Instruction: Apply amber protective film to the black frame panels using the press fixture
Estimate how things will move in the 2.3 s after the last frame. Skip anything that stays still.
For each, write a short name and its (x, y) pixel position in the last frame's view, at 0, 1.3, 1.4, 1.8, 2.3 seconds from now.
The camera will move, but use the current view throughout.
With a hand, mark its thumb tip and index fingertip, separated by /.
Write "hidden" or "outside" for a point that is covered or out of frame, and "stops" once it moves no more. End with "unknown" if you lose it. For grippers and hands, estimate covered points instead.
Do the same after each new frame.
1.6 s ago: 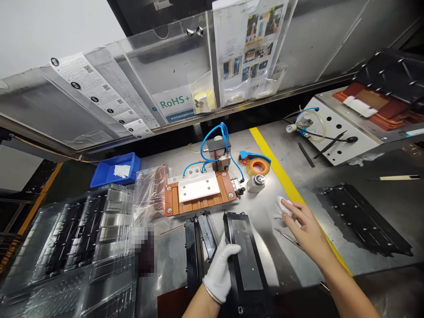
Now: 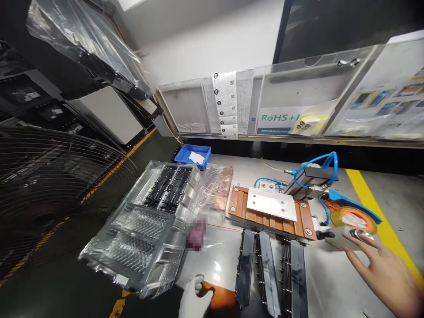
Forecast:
amber film sheet: (220, 299) hidden hidden (257, 260) (287, 254)

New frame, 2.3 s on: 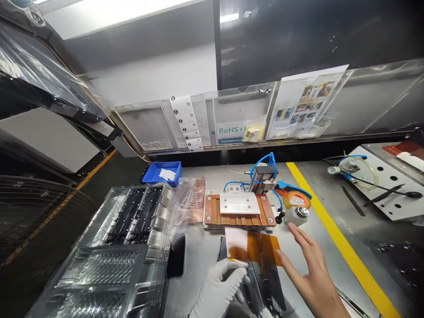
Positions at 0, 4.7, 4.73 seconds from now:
amber film sheet: (252, 247) (239, 198) (239, 198)
left hand: (245, 268)/(247, 270) (220, 202)/(218, 203) (220, 202)/(217, 203)
right hand: (277, 255)/(279, 231) (255, 196)/(261, 204) (255, 196)/(261, 204)

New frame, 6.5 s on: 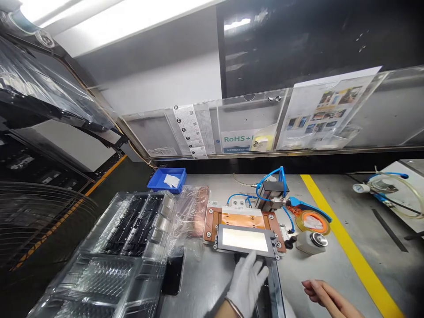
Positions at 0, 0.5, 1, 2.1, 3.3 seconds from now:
black frame panel: (244, 240) (243, 223) (244, 222) (246, 279) (246, 286)
left hand: (251, 252)/(251, 250) (242, 240)/(245, 237) (254, 237)/(250, 217) (204, 257)/(210, 257) (220, 280)/(229, 271)

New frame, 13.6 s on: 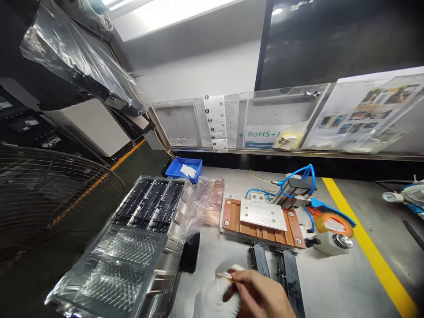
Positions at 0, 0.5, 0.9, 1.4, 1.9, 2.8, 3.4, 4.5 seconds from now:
amber film sheet: hidden hidden hidden (299, 248) (292, 249) (268, 241) (264, 216) (263, 215)
stack of amber film sheets: (225, 276) (230, 282) (240, 289) (224, 289) (212, 281) stops
left hand: (241, 288)/(243, 281) (246, 288)/(244, 304) (250, 298)/(252, 299) (206, 267)/(201, 281) (210, 247)/(210, 237) (243, 227)/(241, 233) (242, 208)/(239, 210) (241, 208)/(240, 209)
right hand: (240, 286)/(234, 282) (242, 280)/(239, 282) (250, 272)/(247, 282) (331, 236)/(328, 232) (296, 238)/(296, 243) (293, 237)/(293, 251) (280, 211)/(292, 224) (317, 240)/(316, 239)

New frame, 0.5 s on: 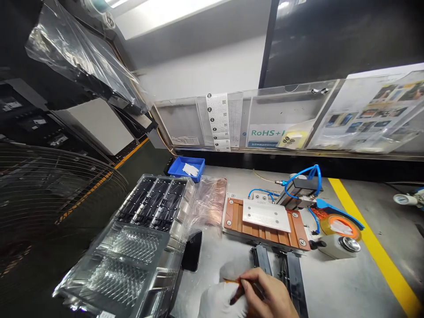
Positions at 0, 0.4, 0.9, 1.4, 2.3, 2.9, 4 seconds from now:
amber film sheet: hidden hidden (303, 251) (296, 251) (271, 242) (267, 216) (266, 215)
stack of amber film sheets: (231, 282) (242, 289) (225, 288) (213, 280) stops
left hand: (248, 289)/(246, 305) (252, 299)/(253, 300) (207, 266)/(202, 280) (211, 247)/(212, 236) (245, 227)/(243, 233) (244, 208)/(241, 210) (243, 208)/(242, 209)
right hand: (244, 281)/(241, 283) (252, 274)/(249, 283) (337, 240)/(334, 235) (300, 241)/(300, 245) (296, 239)/(296, 253) (283, 212)/(296, 225) (321, 242)/(321, 241)

